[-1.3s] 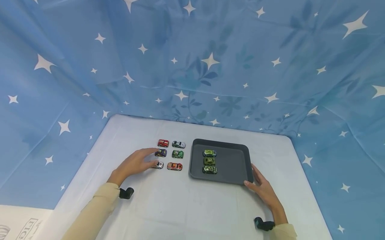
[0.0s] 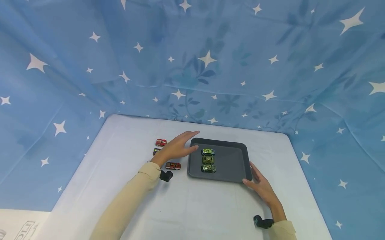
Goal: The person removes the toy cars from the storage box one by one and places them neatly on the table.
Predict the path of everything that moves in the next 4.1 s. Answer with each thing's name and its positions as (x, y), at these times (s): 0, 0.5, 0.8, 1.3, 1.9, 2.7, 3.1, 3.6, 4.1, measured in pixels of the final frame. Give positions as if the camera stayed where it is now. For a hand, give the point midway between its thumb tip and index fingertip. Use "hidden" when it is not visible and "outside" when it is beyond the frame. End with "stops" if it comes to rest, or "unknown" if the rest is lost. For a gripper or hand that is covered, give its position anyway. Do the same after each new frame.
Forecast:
lime green and gray toy car: (208, 152) (208, 152) (208, 152) (208, 152) (208, 152) (210, 152) (210, 151) (208, 149) (200, 141)
left hand: (202, 140) (211, 140) (214, 142) (216, 145) (215, 148) (213, 152) (212, 151) (211, 148) (203, 141)

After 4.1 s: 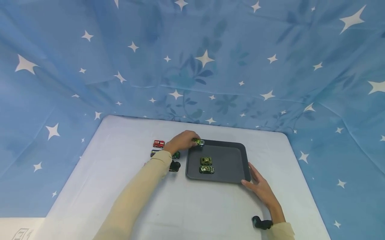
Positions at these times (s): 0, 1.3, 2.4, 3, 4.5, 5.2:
lime green and gray toy car: (199, 142) (160, 136) (144, 141) stops
left hand: (202, 142) (161, 136) (145, 142) (145, 141) (187, 133) (207, 142)

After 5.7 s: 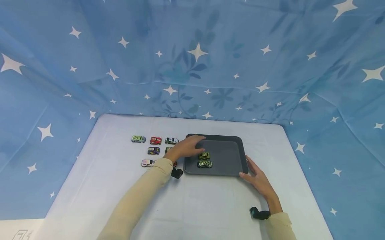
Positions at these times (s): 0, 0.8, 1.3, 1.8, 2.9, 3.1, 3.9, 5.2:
olive camouflage toy car: (204, 155) (205, 155) (205, 155) (203, 152) (181, 142) (175, 141) (151, 140) (137, 149)
left hand: (209, 144) (210, 154) (210, 156) (209, 153) (186, 143) (179, 142) (154, 141) (140, 149)

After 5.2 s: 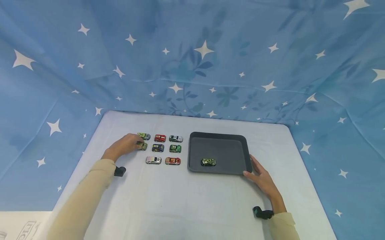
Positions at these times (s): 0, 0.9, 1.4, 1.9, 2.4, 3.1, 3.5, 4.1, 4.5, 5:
dark green patterned toy car: (208, 162) (208, 162) (208, 162) (208, 162) (208, 162) (209, 162) (208, 162) (207, 161) (201, 151) (183, 147)
left hand: (144, 146) (149, 134) (177, 131) (201, 137) (211, 151) (212, 162) (211, 162) (211, 161) (203, 153) (186, 148)

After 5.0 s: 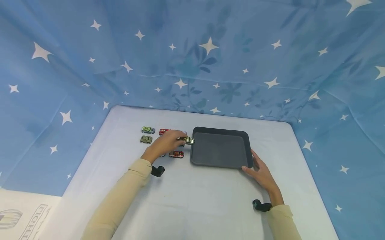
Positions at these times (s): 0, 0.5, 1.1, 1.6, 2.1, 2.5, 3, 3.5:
dark green patterned toy car: (187, 140) (175, 138) (163, 139) (156, 141) (150, 142) (145, 143) (142, 147) (142, 149)
left hand: (189, 141) (176, 139) (164, 139) (157, 141) (151, 142) (146, 143) (142, 147) (141, 149)

